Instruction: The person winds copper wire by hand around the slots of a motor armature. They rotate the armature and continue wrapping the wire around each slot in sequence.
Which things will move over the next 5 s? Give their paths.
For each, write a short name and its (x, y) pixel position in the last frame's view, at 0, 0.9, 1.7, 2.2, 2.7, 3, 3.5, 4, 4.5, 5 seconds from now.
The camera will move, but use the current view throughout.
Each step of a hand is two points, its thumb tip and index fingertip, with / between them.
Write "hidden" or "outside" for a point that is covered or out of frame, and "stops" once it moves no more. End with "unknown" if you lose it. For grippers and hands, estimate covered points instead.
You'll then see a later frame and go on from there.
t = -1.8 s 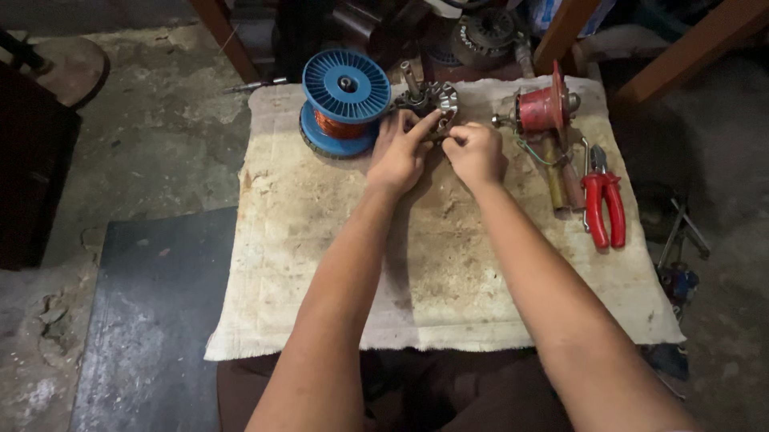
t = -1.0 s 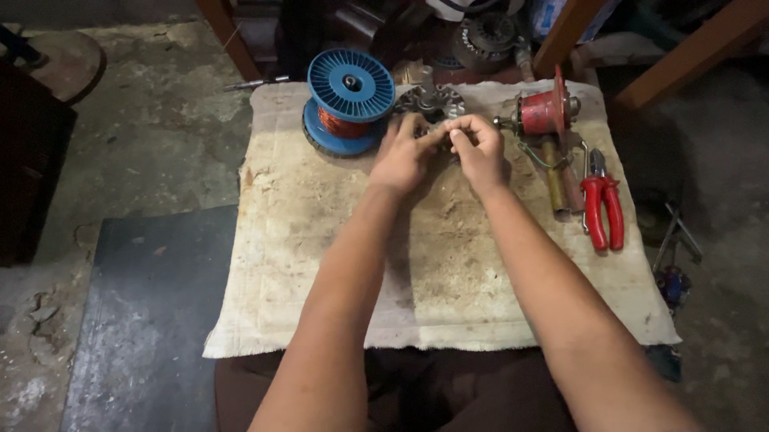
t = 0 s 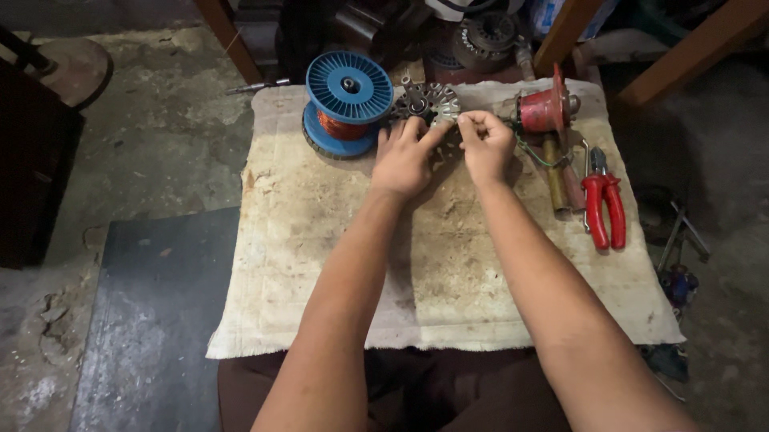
thin copper wire strand: (458, 118) (456, 131) (445, 137) (450, 123) (454, 121) (458, 121) (454, 133) (441, 142) (448, 129) (461, 126)
left hand: (432, 159)/(450, 123) (431, 150)/(441, 117) (425, 144)/(441, 118) (421, 148)/(440, 126) (426, 158)/(450, 128) (422, 157)/(447, 121) (422, 153)/(443, 116) (419, 148)/(439, 123) (430, 151)/(444, 129) (425, 153)/(443, 133)
right hand: (461, 114)/(461, 115) (458, 138)/(460, 125) (456, 135)/(449, 135) (457, 126)/(447, 126) (454, 117)/(459, 121) (461, 118)/(462, 116) (455, 136)/(458, 127) (448, 142)/(443, 141) (450, 130)/(447, 132) (469, 120)/(466, 124)

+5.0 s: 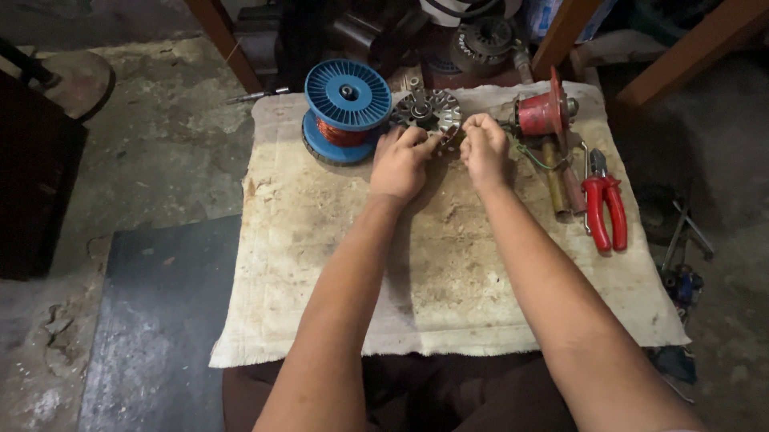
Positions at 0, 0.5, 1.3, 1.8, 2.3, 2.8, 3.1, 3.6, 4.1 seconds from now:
thin copper wire strand: (460, 130) (458, 127) (457, 130) (445, 143) (443, 141) (446, 129) (452, 123) (455, 132) (436, 149)
left hand: (425, 157)/(442, 137) (436, 170)/(454, 134) (428, 164)/(441, 128) (425, 155)/(439, 125) (422, 155)/(440, 125) (419, 162)/(439, 129) (419, 162)/(446, 130) (421, 162)/(438, 128) (424, 156)/(437, 127)
right hand: (468, 124)/(466, 127) (461, 125)/(461, 127) (461, 125)/(461, 128) (449, 149)/(448, 145) (451, 140)/(444, 142) (448, 129)/(444, 129) (455, 124)/(457, 123) (455, 132)/(459, 128) (438, 152)/(439, 152)

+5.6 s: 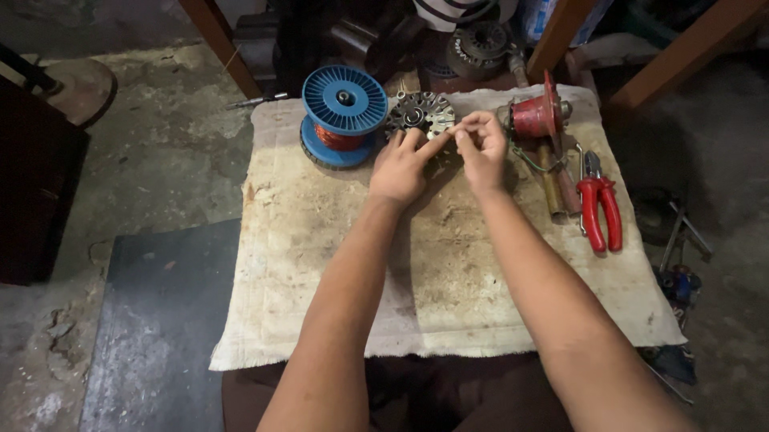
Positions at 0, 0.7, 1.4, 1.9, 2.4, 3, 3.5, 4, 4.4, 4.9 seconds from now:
blue spool of copper wire: (341, 116) (341, 116) (341, 116) (341, 116) (342, 120) (339, 108) (334, 119) (340, 114) (329, 105) (332, 119)
thin copper wire strand: (457, 130) (456, 131) (438, 147) (443, 147) (447, 133) (461, 133) (442, 130) (466, 143) (433, 139) (464, 138)
left hand: (429, 167)/(451, 132) (433, 168)/(437, 132) (425, 155)/(433, 132) (434, 165)/(433, 154) (422, 163)/(413, 156) (458, 201)/(452, 193) (408, 140)/(401, 157) (444, 204)/(441, 196) (392, 163)/(393, 154) (455, 145)/(463, 173)
right hand: (457, 129)/(467, 118) (457, 126)/(460, 124) (441, 149)/(441, 146) (449, 144)/(445, 147) (447, 131)/(453, 149) (467, 111)/(476, 128) (472, 110)/(486, 124) (471, 113)/(486, 127) (472, 112)/(487, 129) (470, 108)/(484, 135)

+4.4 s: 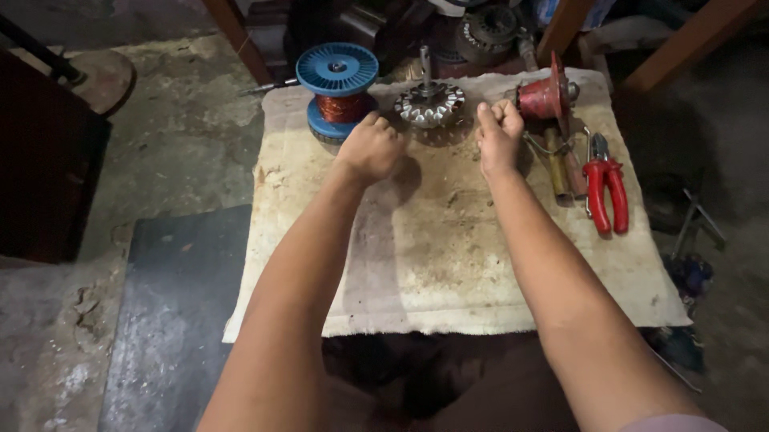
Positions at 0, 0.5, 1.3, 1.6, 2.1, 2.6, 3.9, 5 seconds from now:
thin copper wire strand: (442, 127) (474, 126) (470, 139) (484, 114) (453, 121) (456, 128) (463, 126) (466, 120)
left hand: (401, 151)/(402, 142) (464, 133)/(472, 162) (420, 216)/(442, 183) (449, 84)/(446, 91) (438, 129)/(439, 102) (435, 131)/(429, 109) (432, 145)/(431, 114) (435, 147)/(447, 108)
right hand: (482, 99)/(497, 116) (479, 94)/(494, 122) (488, 107)/(492, 128) (519, 98)/(511, 108) (456, 127)/(455, 120) (464, 130)/(460, 130) (474, 135)/(472, 130) (472, 120)/(468, 116)

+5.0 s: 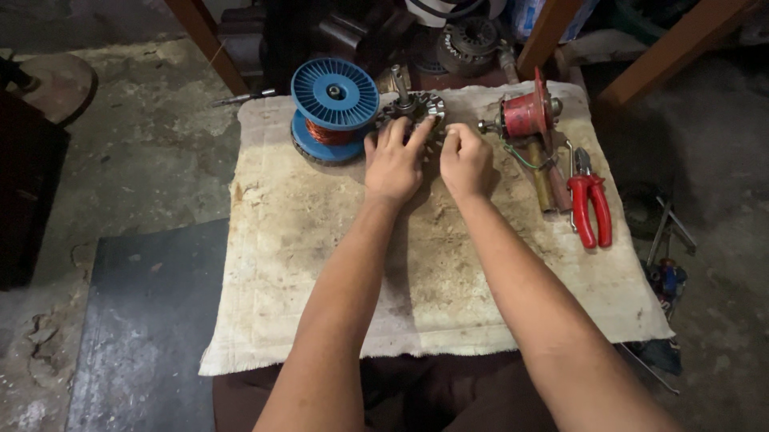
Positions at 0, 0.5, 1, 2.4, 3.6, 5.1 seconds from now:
thin copper wire strand: (447, 130) (435, 140) (438, 131) (450, 117) (438, 139) (442, 119)
right hand: (453, 129)/(449, 125) (442, 144)/(439, 135) (444, 131)/(436, 130) (454, 116)/(457, 122) (448, 142)/(438, 138) (445, 124)/(444, 122)

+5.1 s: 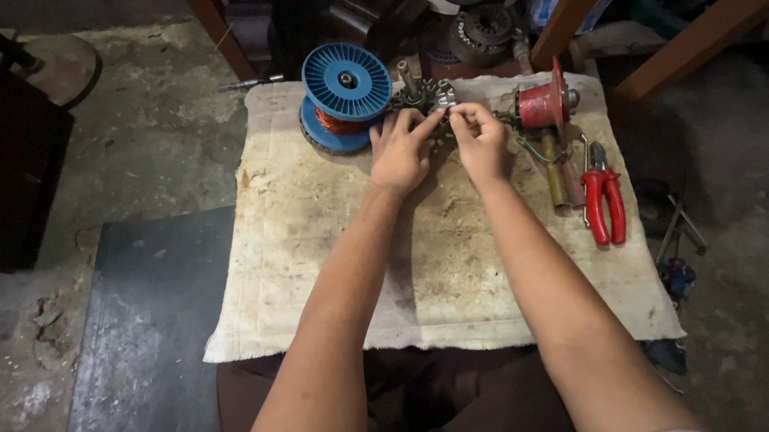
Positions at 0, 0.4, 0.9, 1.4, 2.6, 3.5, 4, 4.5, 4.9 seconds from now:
thin copper wire strand: (451, 110) (452, 116) (460, 112) (449, 129) (446, 122) (459, 114) (451, 128) (444, 138) (445, 130)
right hand: (454, 116)/(453, 114) (454, 117)/(455, 113) (464, 103)/(468, 101) (455, 134)/(457, 133) (451, 124)/(446, 123) (462, 109)/(464, 106) (455, 134)/(456, 129) (452, 140)/(447, 136) (452, 130)/(447, 132)

